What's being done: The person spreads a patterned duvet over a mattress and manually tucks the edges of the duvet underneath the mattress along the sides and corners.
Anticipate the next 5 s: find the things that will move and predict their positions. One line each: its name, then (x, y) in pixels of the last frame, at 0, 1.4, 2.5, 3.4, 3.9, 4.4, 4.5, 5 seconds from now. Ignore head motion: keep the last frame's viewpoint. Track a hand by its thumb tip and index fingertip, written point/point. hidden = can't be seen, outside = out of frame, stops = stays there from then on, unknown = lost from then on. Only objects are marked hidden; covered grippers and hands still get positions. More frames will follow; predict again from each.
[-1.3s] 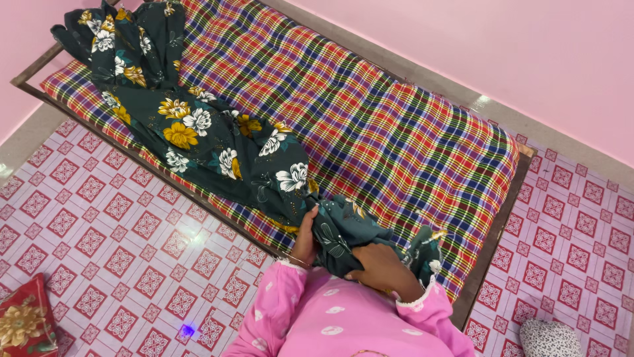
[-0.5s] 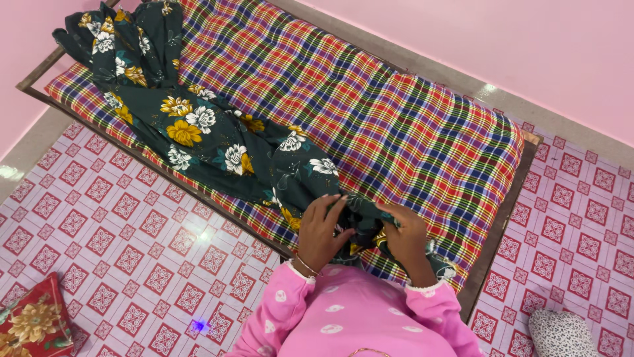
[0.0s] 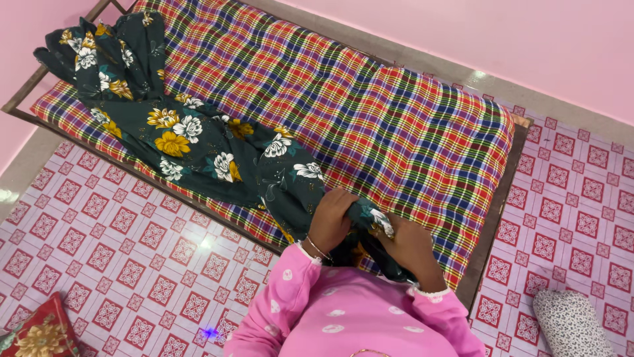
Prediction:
dark green floral duvet sheet: (213, 151) (231, 150) (235, 150) (233, 158) (240, 155) stops
left hand: (349, 212)/(357, 199) (413, 233)/(438, 210) (367, 224)/(380, 210) (377, 247)/(378, 234) (402, 219)/(408, 181) (363, 270)/(367, 244) (363, 272)/(364, 244) (348, 301)/(346, 270)
right hand: (376, 233)/(385, 219) (420, 238)/(467, 238) (421, 251)/(427, 240) (407, 264)/(406, 246) (400, 241)/(416, 216) (362, 280)/(363, 254) (363, 280)/(364, 253) (343, 312)/(345, 282)

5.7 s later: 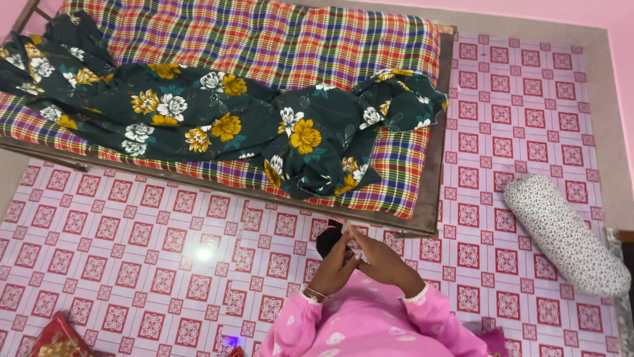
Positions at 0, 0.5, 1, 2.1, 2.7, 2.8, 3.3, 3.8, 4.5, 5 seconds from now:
left hand: (359, 260)/(350, 229) (395, 294)/(390, 265) (505, 266)/(486, 234) (509, 93)/(498, 87) (489, 67)/(476, 66) (489, 61)/(476, 60) (493, 47)/(474, 52) (479, 75)/(451, 84) (436, 92)/(422, 91) (421, 77)/(401, 82)
right hand: (353, 264)/(352, 220) (386, 304)/(386, 265) (493, 282)/(486, 240) (516, 116)/(509, 84) (518, 73)/(494, 58) (523, 63)/(493, 53) (521, 48)/(487, 49) (500, 71)/(468, 77) (449, 89)/(430, 84) (410, 86)/(403, 84)

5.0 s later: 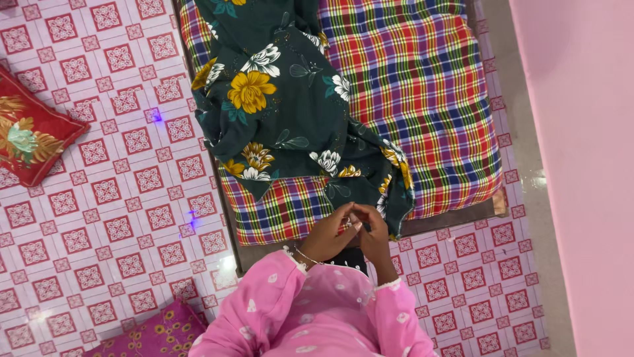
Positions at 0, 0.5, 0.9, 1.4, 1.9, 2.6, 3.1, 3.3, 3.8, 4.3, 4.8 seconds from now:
dark green floral duvet sheet: (277, 89) (281, 96) (278, 95) (279, 96) (270, 84) (293, 68) (348, 73) (330, 74) (311, 76) (334, 86) (293, 73)
left hand: (358, 227)/(352, 204) (333, 176)/(331, 186) (292, 149)/(288, 154) (309, 196)/(302, 205) (335, 215)/(323, 223) (413, 208)/(399, 214) (512, 220)/(489, 224) (466, 211)/(448, 214) (421, 219)/(407, 219) (409, 208)/(400, 210) (314, 219)/(310, 220)
right hand: (353, 217)/(355, 206) (336, 198)/(341, 189) (333, 189)/(337, 186) (402, 192)/(406, 191) (418, 181)/(422, 183) (477, 171)/(481, 170) (558, 168)/(569, 168) (529, 165)/(535, 162) (488, 187)/(489, 181) (423, 211)/(420, 195) (343, 224)/(339, 208)

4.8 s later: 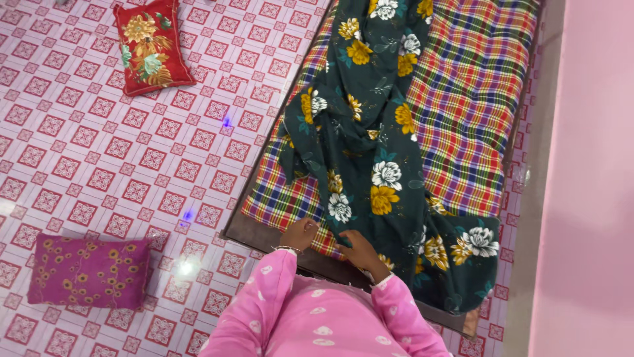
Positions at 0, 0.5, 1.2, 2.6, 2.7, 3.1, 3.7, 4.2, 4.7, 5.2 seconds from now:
dark green floral duvet sheet: (369, 119) (345, 115) (354, 113) (352, 111) (352, 117) (344, 140) (342, 144) (331, 142) (314, 132) (330, 131)
left hand: (318, 226)/(314, 226) (295, 192)/(293, 188) (297, 147)/(299, 145) (304, 274)/(301, 267) (300, 281)/(296, 274) (282, 285)/(283, 277) (281, 217)/(302, 232) (255, 205)/(264, 202) (250, 255)/(246, 252) (275, 214)/(285, 224)
right hand: (337, 247)/(341, 235) (307, 207)/(316, 199) (300, 167)/(312, 161) (297, 210)/(308, 208) (285, 235)/(301, 221) (299, 242)/(304, 241) (270, 276)/(271, 273) (287, 278)/(291, 281) (258, 224)/(279, 233) (280, 215)/(284, 231)

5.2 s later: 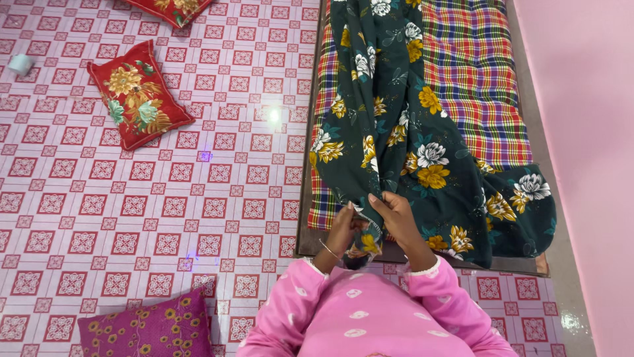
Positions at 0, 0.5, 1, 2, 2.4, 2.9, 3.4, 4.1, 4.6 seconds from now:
left hand: (349, 204)/(360, 211) (332, 185)/(327, 184) (364, 213)/(358, 213) (315, 207)/(314, 202) (311, 213)/(311, 211) (335, 226)/(334, 226) (413, 266)/(415, 264) (507, 287)/(509, 281) (552, 244)/(552, 236)
right hand: (371, 198)/(379, 212) (392, 206)/(404, 220) (359, 237)/(370, 197) (364, 230)/(357, 218) (350, 244)/(344, 233) (350, 254)/(353, 234) (406, 279)/(417, 261) (506, 299)/(504, 278) (542, 256)/(544, 235)

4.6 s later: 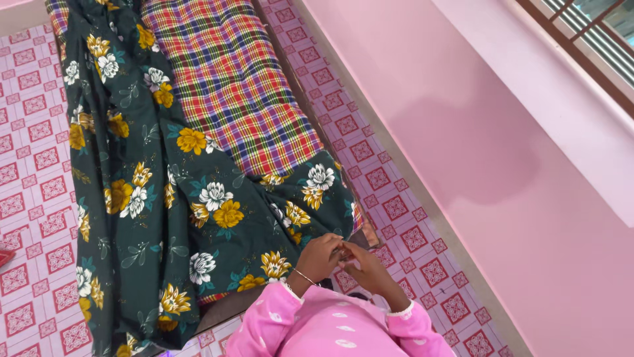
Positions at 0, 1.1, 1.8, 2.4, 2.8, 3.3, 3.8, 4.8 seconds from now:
dark green floral duvet sheet: (154, 164) (154, 164) (154, 164) (154, 164) (154, 164) (167, 169) (168, 167) (218, 138)
left hand: (341, 253)/(341, 244) (402, 203)/(392, 197) (374, 211)/(369, 207) (336, 182)/(332, 182) (322, 178)/(318, 181) (315, 194)/(302, 205) (294, 179)/(289, 200) (379, 182)/(377, 181)
right hand: (341, 267)/(340, 242) (408, 205)/(384, 201) (384, 217)/(362, 206) (342, 190)/(323, 189) (324, 189)/(306, 193) (291, 188)/(286, 182) (307, 179)/(303, 180) (356, 176)/(356, 173)

